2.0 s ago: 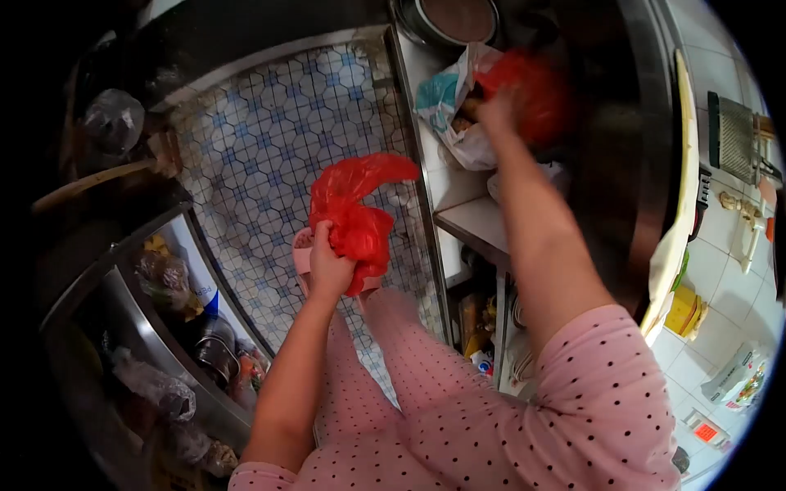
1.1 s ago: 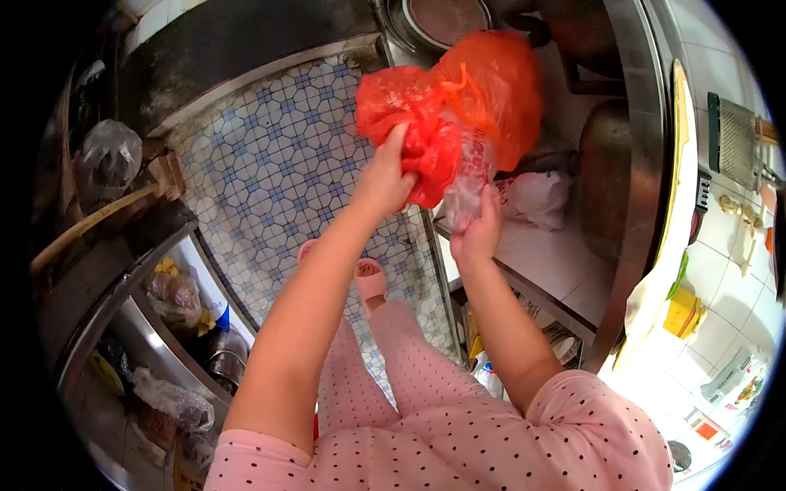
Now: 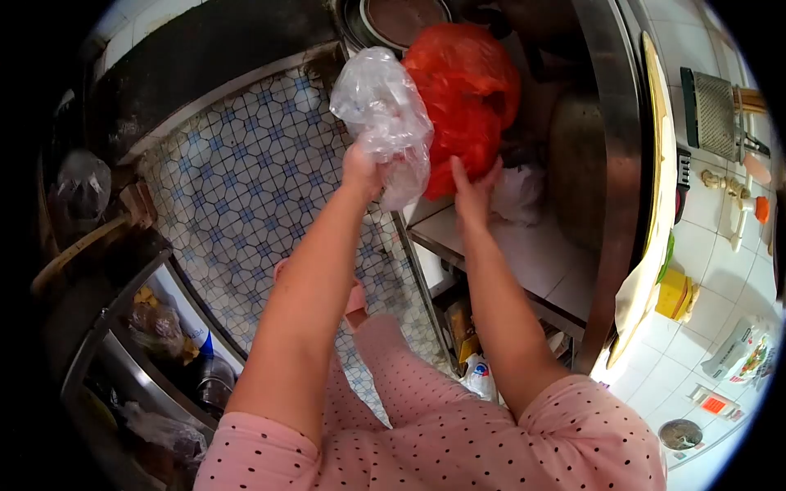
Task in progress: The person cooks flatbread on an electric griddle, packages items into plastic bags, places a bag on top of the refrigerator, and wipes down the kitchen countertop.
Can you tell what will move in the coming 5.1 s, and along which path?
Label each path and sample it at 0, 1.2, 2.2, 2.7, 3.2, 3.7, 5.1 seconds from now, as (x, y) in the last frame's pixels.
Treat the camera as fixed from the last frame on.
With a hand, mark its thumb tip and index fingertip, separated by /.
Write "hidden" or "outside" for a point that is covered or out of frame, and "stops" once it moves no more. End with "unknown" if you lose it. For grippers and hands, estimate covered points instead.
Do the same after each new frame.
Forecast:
small red plastic bag: (461, 141) (489, 138) stops
clear plastic bag with red print: (383, 120) (301, 165) hidden hidden outside outside outside
small crumpled clear plastic bag: hidden hidden hidden hidden hidden (177, 446) (127, 390)
left hand: (382, 129)/(389, 124) (281, 185)/(293, 179) unknown
right hand: (462, 160)/(472, 153) (353, 171)/(404, 106) outside unknown

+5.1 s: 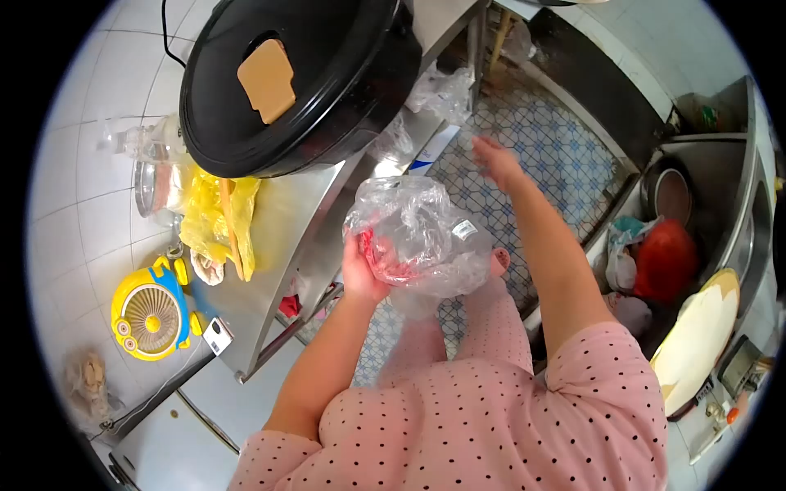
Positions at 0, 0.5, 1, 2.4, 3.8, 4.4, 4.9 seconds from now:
clear plastic bag with red print: (418, 243) (485, 292) (514, 456) outside outside outside outside
left hand: (345, 228)/(377, 217) (405, 217)/(453, 247) (553, 482)/outside outside outside outside outside
right hand: (473, 139)/(478, 139) (581, 288)/(573, 275) (519, 446)/(515, 429) outside outside outside outside

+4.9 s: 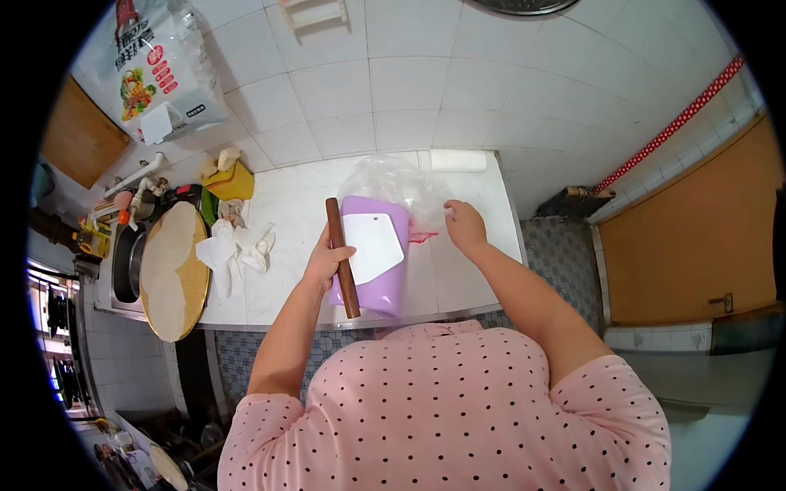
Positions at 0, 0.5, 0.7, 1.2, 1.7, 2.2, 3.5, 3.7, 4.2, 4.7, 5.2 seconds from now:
clear plastic bag with red print: (399, 196) (397, 209) (386, 217) (348, 206) (364, 218) (385, 210) (419, 251) (426, 254) (438, 260) (425, 270) (423, 268)
purple mat with rolling pin and white scraper: (368, 255) (372, 259) (375, 239) (355, 212) (368, 217) (378, 213) (411, 257) (419, 259) (432, 262) (421, 274) (421, 272)
left hand: (356, 251)/(342, 217) (371, 256)/(369, 212) (359, 232)/(353, 205) (331, 202)/(315, 201) (356, 206)/(355, 208) (325, 253)/(315, 242) (410, 200)/(418, 198) (454, 228)/(461, 225) (469, 237)/(471, 208) (446, 253)/(465, 240) (441, 248)/(437, 253)
right hand: (449, 218)/(447, 204) (378, 237)/(377, 232) (407, 258)/(410, 255) (397, 249)/(396, 254) (431, 205)/(424, 198) (478, 157)/(472, 157) (440, 200)/(451, 199) (442, 209)/(448, 193) (478, 212)/(467, 212) (457, 238)/(449, 239) (450, 244)/(447, 240)

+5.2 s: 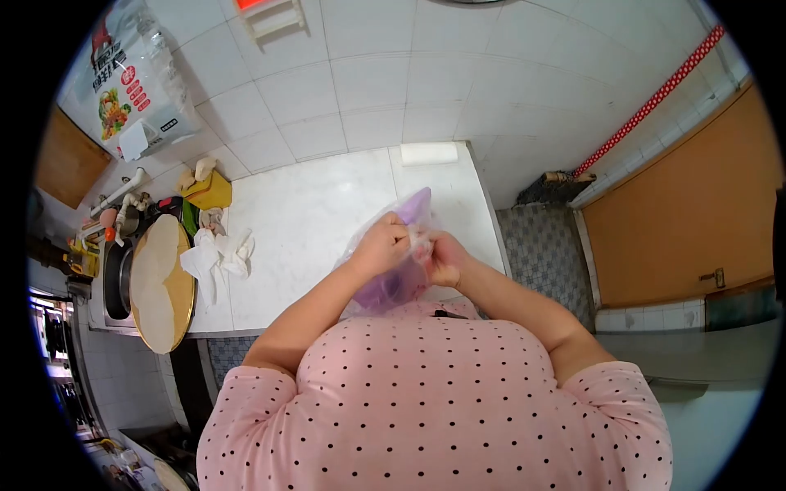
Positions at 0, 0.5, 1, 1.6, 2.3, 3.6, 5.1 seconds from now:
left hand: (409, 239)/(406, 244) (406, 233)/(413, 236) (406, 244)/(424, 236) (368, 224)/(366, 226) (353, 218)/(343, 234) (400, 245)/(405, 230) (393, 240)/(394, 234)
right hand: (418, 234)/(414, 231) (417, 229)/(404, 229) (413, 239)/(403, 228) (439, 241)/(440, 230) (456, 217)/(459, 201) (434, 187)/(417, 187) (405, 238)/(399, 239)

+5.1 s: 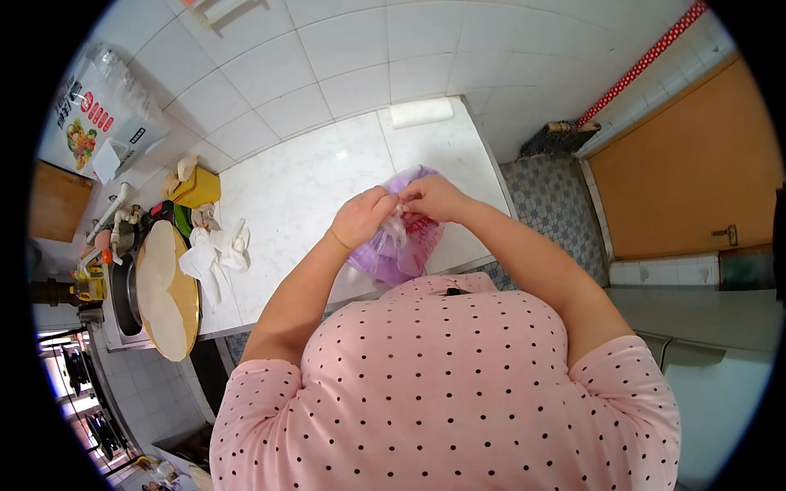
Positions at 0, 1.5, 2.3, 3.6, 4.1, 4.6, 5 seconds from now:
clear plastic bag with red print: (399, 233) (587, 235) hidden hidden hidden hidden hidden
purple mat with rolling pin and white scraper: (397, 236) (585, 239) hidden hidden hidden hidden hidden
left hand: (390, 212)/(390, 204) (556, 221)/(564, 212) unknown
right hand: (404, 207)/(397, 208) (616, 293)/(606, 255) unknown

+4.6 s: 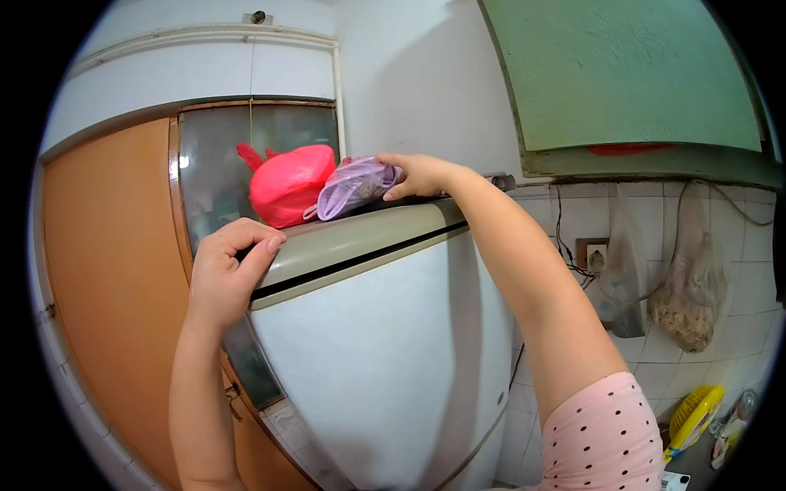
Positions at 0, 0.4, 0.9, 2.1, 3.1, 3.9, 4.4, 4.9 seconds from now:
left hand: (272, 241)/(277, 242) (270, 240)/(274, 239) (565, 452)/(581, 430) unknown
right hand: (390, 198)/(381, 158) (420, 218)/(418, 197) outside/(559, 478) unknown

